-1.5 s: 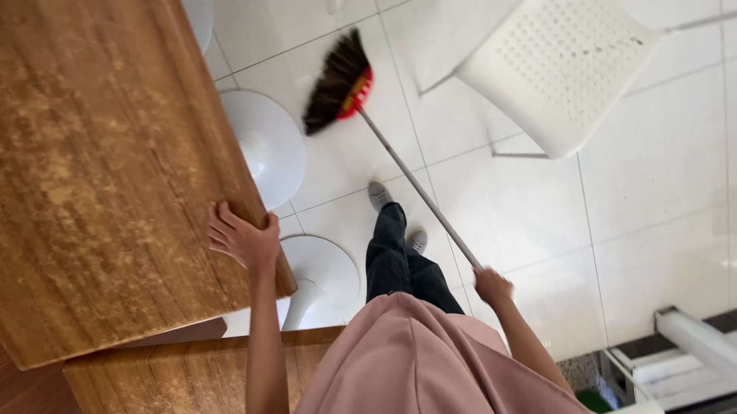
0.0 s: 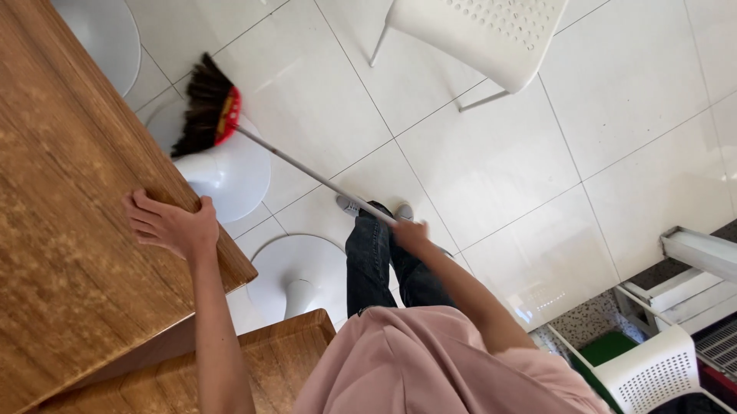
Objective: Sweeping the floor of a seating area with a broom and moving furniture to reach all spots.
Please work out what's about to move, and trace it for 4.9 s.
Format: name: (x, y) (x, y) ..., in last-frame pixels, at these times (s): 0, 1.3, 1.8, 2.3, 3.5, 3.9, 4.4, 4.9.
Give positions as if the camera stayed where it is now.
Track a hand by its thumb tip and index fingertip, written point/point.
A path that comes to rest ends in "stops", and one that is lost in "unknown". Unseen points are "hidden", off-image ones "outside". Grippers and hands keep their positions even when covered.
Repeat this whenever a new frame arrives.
broom with red head and gray handle: (282, 155) (288, 254) (298, 223) (479, 197) (206, 180) (239, 212) (357, 235) (429, 209)
left hand: (199, 197)/(143, 191) (178, 203)/(109, 157) (178, 179)/(100, 154) (173, 195)/(95, 141) (226, 175)/(143, 125) (223, 176)/(140, 126) (216, 181)/(137, 137) (221, 184)/(147, 144)
right hand: (397, 230)/(397, 229) (395, 273)/(387, 267) (423, 248)/(420, 239) (626, 337)/(650, 361) (272, 238)/(271, 228) (343, 269)/(345, 266) (492, 306)/(509, 310) (586, 324)/(606, 331)

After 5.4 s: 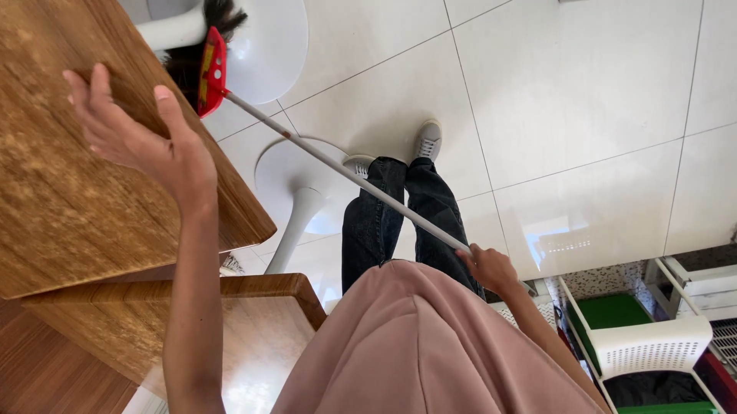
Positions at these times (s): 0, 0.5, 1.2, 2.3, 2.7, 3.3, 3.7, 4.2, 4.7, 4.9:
broom with red head and gray handle: (294, 139) (316, 170) (270, 96) (443, 98) (255, 11) (429, 1) outside outside outside (411, 35)
left hand: (155, 86)/(104, 65) (156, 75)/(108, 53) (155, 65)/(106, 46) (199, 89)/(121, 46) (215, 97)/(122, 57) (212, 119)/(120, 45) (220, 130)/(128, 68) (221, 119)/(131, 64) (214, 96)/(116, 44) (196, 103)/(108, 35)
right hand: (458, 254)/(476, 261) (486, 264)/(500, 262) (386, 183)/(395, 181) (580, 295)/(571, 288) (363, 117)/(381, 123) (556, 174)/(576, 189) (550, 138)/(560, 153) (396, 0)/outside (561, 104)/(577, 112) (561, 164)/(583, 167)

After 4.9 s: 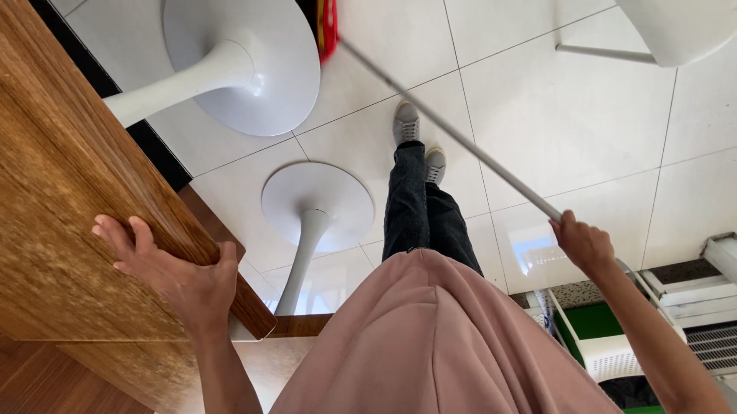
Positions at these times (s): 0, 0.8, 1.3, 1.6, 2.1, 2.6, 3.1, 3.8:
broom with red head and gray handle: (405, 94) (414, 148) (324, 56) (460, 140) (679, 256) (500, 222) (269, 114) (541, 163)
left hand: (212, 237)/(134, 216) (221, 245)/(148, 218) (224, 259)/(152, 230) (229, 250)/(160, 226) (231, 254)/(165, 237) (254, 240)/(188, 227) (260, 243)/(203, 225) (196, 122)/(120, 98)
right hand: (549, 225)/(570, 228) (575, 329)/(585, 325) (468, 192)/(486, 195) (585, 297)/(600, 306) (714, 406)/outside (576, 399)/(565, 389) (382, 192)/(405, 190) (609, 325)/(616, 341)

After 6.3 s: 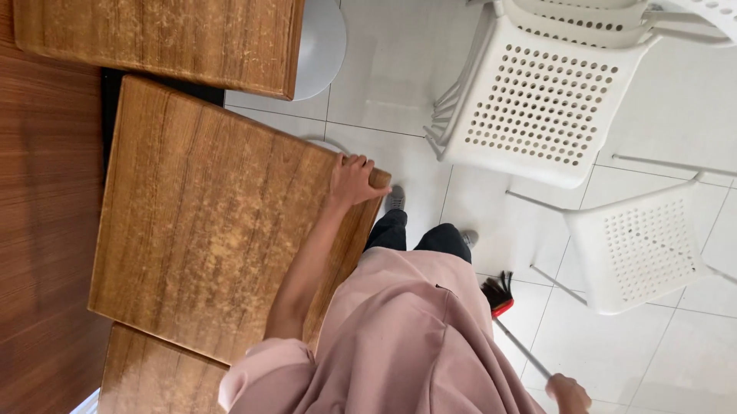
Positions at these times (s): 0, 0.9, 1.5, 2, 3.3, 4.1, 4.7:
broom with red head and gray handle: (512, 339) (484, 229) (389, 186) (332, 123) (388, 164) (322, 151) (475, 299)
square wooden pedestal table: (225, 219) (205, 220) (162, 219) (133, 212) (121, 201) stops
left hand: (392, 192)/(371, 168) (372, 225)/(353, 202) (363, 237)/(347, 212) (353, 265)/(349, 269) (313, 246)/(320, 224) (287, 48)/outside (312, 48)/outside
right hand: (557, 396)/(561, 393) (527, 346)/(533, 356) (461, 273)/(469, 275) (401, 181)/(410, 181) (462, 236)/(471, 240) (383, 205)/(388, 206) outside

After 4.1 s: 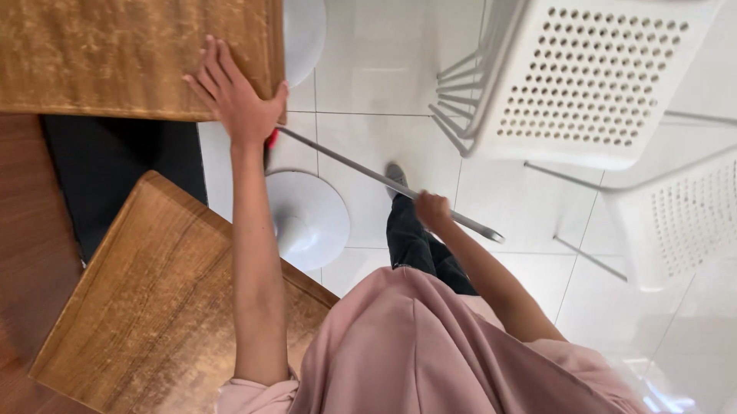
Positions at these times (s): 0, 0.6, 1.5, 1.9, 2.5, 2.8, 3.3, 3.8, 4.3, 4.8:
broom with red head and gray handle: (340, 159) (528, 274) (539, 293) (545, 254) (680, 306) (657, 296) (644, 301) (629, 289) (604, 281) (564, 265)
stack of white perforated chairs: (599, 63) (599, 63) (599, 63) (599, 63) outside outside outside outside outside outside
left hand: (284, 81)/(219, 41) (311, 66)/(245, 28) (308, 42)/outside (345, 30)/outside outside outside outside outside outside outside
right hand: (419, 204)/(423, 202) (564, 413)/outside (529, 375)/(522, 385) (495, 314)/(489, 323) (663, 329)/(664, 315) (631, 280)/(619, 283) (606, 283)/(600, 286) (591, 281)/(586, 282) (551, 280)/(560, 281) (509, 327)/(505, 326)

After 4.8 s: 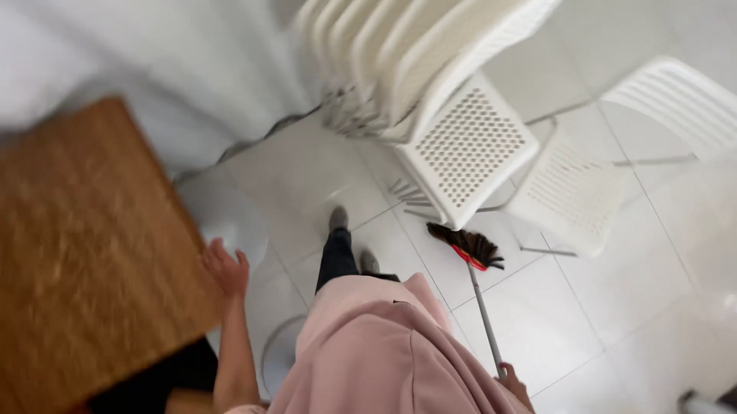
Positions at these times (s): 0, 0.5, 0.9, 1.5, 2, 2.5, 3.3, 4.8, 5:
broom with red head and gray handle: (480, 301) (394, 270) (241, 251) (277, 203) (328, 229) (311, 210) (478, 326) (325, 288) (379, 289)
left hand: (238, 252)/(218, 240) (198, 300)/(145, 316) (196, 294)/(149, 312) (193, 295)/(146, 312) (193, 287)/(142, 299) (190, 283)/(140, 293) (192, 276)/(135, 294) (192, 287)/(141, 289) (195, 288)/(153, 275)
right hand: (485, 381)/(486, 382) (484, 341)/(477, 319) (330, 268)/(332, 262) (350, 225)/(347, 214) (405, 299)/(405, 283) (364, 275)/(367, 260) outside/(546, 413) (395, 325)/(406, 330) (451, 353)/(464, 360)

